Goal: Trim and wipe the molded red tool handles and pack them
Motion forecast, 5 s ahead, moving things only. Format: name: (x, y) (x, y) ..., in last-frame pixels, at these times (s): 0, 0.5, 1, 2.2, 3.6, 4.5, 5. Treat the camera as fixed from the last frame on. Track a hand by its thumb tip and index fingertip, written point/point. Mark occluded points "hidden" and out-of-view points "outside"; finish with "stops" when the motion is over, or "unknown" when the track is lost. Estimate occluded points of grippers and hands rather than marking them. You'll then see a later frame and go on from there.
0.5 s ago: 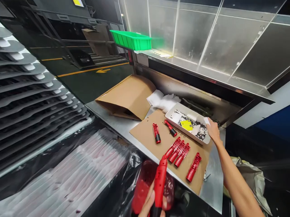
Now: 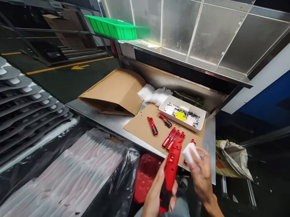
red tool handle with black grip: (170, 174) (167, 185) (161, 194) (162, 198) (166, 184) (165, 185) (162, 187)
white wiping cloth: (191, 154) (172, 177) (166, 187) (176, 173) (178, 179) (178, 165) (176, 182)
left hand: (165, 169)/(168, 159) (152, 179)/(168, 167) (152, 176)/(165, 203) (149, 184)/(172, 181) (169, 196)/(165, 172) (162, 194)/(161, 169) unknown
right hand: (195, 159)/(192, 146) (176, 183)/(168, 172) (172, 187)/(162, 174) (177, 184)/(170, 166) (176, 187)/(170, 173) (176, 167)/(172, 155) (180, 172)/(175, 158)

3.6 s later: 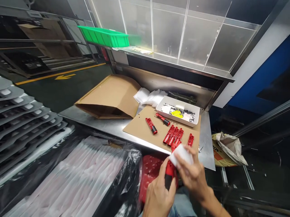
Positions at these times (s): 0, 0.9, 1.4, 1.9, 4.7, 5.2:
red tool handle with black grip: (171, 169) (170, 171) (167, 172) (165, 172) hidden outside
white wiping cloth: (181, 156) (178, 147) (178, 158) (175, 153) hidden (210, 121)
left hand: (174, 178)/(169, 160) (168, 178)/(165, 158) unknown
right hand: (180, 167)/(173, 156) (178, 152)/(174, 142) (182, 154)/(176, 144) (178, 156)/(173, 146) unknown

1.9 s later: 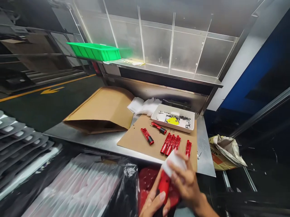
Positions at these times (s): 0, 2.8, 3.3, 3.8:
red tool handle with black grip: (164, 186) hidden outside outside
white wiping cloth: (174, 163) hidden (206, 125) (206, 125)

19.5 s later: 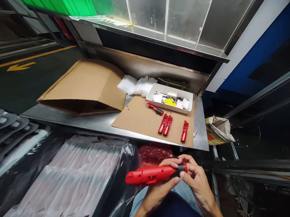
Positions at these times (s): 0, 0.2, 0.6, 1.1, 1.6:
red tool handle with black grip: (156, 174) (155, 178) (157, 191) (153, 165) (146, 150)
left hand: (179, 178)/(176, 169) (178, 179)/(177, 172) (176, 177)/(179, 171) (161, 168)/(163, 157) (155, 153)/(144, 140)
right hand: (179, 172)/(174, 172) (180, 174)/(175, 174) (178, 170)/(172, 168) (191, 170)/(185, 169) (197, 134)/(199, 133)

